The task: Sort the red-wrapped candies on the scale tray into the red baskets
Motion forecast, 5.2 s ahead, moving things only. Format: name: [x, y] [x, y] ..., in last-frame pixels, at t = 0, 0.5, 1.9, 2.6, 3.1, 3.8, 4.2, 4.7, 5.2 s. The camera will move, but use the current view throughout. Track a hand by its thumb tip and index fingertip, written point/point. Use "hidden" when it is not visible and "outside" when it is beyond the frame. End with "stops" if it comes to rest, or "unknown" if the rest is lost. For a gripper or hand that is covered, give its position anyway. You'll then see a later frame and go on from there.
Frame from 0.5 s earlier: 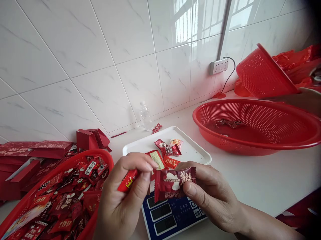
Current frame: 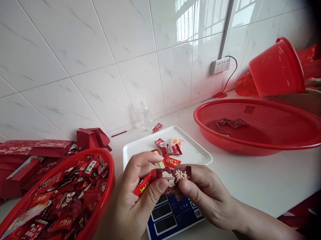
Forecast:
maroon nougat candy: hidden hidden [163, 182] hidden [172, 180] [162, 155] [162, 161] [143, 181] [146, 180]
maroon nougat candy: [168, 147] [168, 147] [168, 147] [168, 147] [168, 147] [168, 147] [168, 147] [168, 147] [148, 153]
small red candy with yellow label: [142, 185] [138, 181] [137, 180] [139, 180] [142, 183] [117, 168] [110, 174] [101, 184] [94, 190]
left hand: [165, 177]/[163, 160] [157, 170]/[155, 159] [155, 168]/[154, 160] [170, 177]/[170, 162] [172, 185]/[171, 161] [137, 154]/[131, 140] [131, 159]/[125, 143] [125, 168]/[121, 148] [119, 170]/[115, 153]
right hand: [179, 181]/[179, 201] [183, 182]/[176, 212] [182, 182]/[181, 209] [181, 176]/[170, 167] [193, 177]/[182, 164] [169, 151]/[177, 162] [170, 153]/[169, 144] [158, 171]/[153, 157] [156, 147]/[155, 140]

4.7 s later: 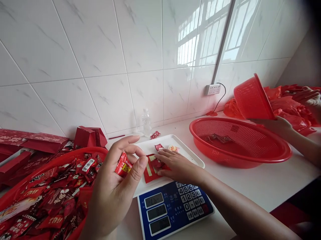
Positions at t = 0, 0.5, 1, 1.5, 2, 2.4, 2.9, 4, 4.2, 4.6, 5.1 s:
maroon nougat candy: [158, 165] [165, 162] stops
maroon nougat candy: [159, 147] [159, 148] [155, 146] [148, 145] [157, 158] [162, 157] [162, 152] [163, 154] [163, 156] [182, 126] hidden
small red candy with yellow label: [123, 165] [119, 168] [118, 168] [124, 160] hidden hidden hidden hidden hidden [133, 160] [138, 156]
left hand: [143, 155]/[140, 140] [139, 155]/[136, 142] [138, 155]/[135, 142] [142, 147]/[140, 147] [155, 157]/[159, 171] [154, 154]/[157, 172] [165, 153]/[162, 166] [168, 151]/[164, 170] [161, 152]/[161, 170] [144, 149]/[149, 154] [151, 149]/[149, 146]
right hand: [157, 172]/[153, 159] [157, 149]/[156, 144] [152, 146]/[150, 139] [152, 144]/[149, 122] [161, 155]/[160, 176] [163, 156]/[161, 185] [167, 149]/[170, 170] [167, 148]/[175, 163] [166, 149]/[176, 164] [191, 130]/[190, 139] [201, 138]/[200, 136]

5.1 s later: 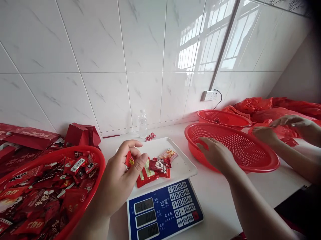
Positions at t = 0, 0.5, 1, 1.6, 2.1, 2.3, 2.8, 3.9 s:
pastel pink and orange candy: [169, 155] [169, 155] hidden hidden [209, 134] hidden hidden hidden
small red candy with yellow label: [130, 160] [135, 163] [135, 169] [134, 179] [117, 167] [122, 166] [126, 167] [124, 162]
left hand: [144, 153]/[142, 149] [150, 156]/[149, 148] [164, 164]/[159, 180] [160, 166]/[158, 188] [136, 153]/[141, 167] [140, 154]/[143, 168] [143, 156]/[145, 169] [140, 152]/[143, 162]
right hand: [196, 143]/[194, 141] [170, 157]/[162, 149] [168, 169]/[159, 146] [177, 181]/[183, 193] [205, 136]/[206, 140] [198, 142]/[198, 133] [157, 166]/[147, 161] [141, 186]/[132, 171]

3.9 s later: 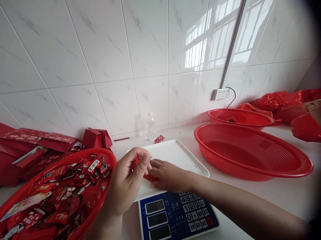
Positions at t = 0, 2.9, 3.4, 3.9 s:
small red candy with yellow label: [134, 163] [159, 163] stops
large red pouch: hidden [76, 203] [82, 197] [156, 174]
left hand: [148, 153]/[152, 163] [94, 192]/[92, 174] [98, 180]/[93, 163] [152, 162]/[151, 144]

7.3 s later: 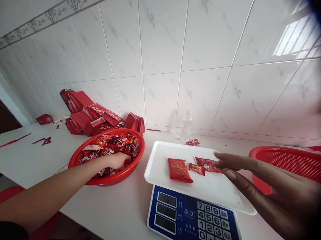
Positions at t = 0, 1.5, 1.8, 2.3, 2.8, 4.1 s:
large red pouch: [179, 170] [179, 170] [179, 170] [179, 170] [179, 170] [195, 171]
maroon candy with white emblem: hidden [173, 177] [174, 179] [174, 179] [174, 179] [185, 170]
left hand: [125, 166]/[128, 165] [201, 173]/[196, 158] [194, 169]/[187, 153] [220, 193]/[222, 163] [218, 161]/[214, 165] [198, 184]/[192, 154]
right hand: [229, 174]/[216, 161] [241, 170]/[226, 158] [240, 173]/[227, 159] [242, 169]/[228, 159] [253, 168]/[236, 158] [202, 167]/[196, 163]

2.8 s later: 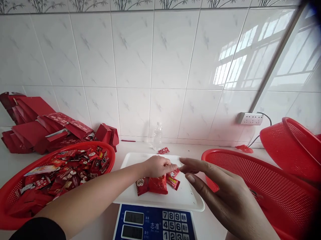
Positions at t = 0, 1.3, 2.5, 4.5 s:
large red pouch: [158, 185] [162, 180] [166, 185] [163, 186]
maroon candy with white emblem: [142, 185] [147, 182] hidden [145, 178]
left hand: [178, 168]/[176, 172] [162, 194]/[160, 164] [169, 185]/[162, 164] [96, 192]/[97, 190]
right hand: [188, 172]/[179, 165] [167, 176]/[163, 172] [170, 171]/[165, 165] [169, 169]/[165, 159]

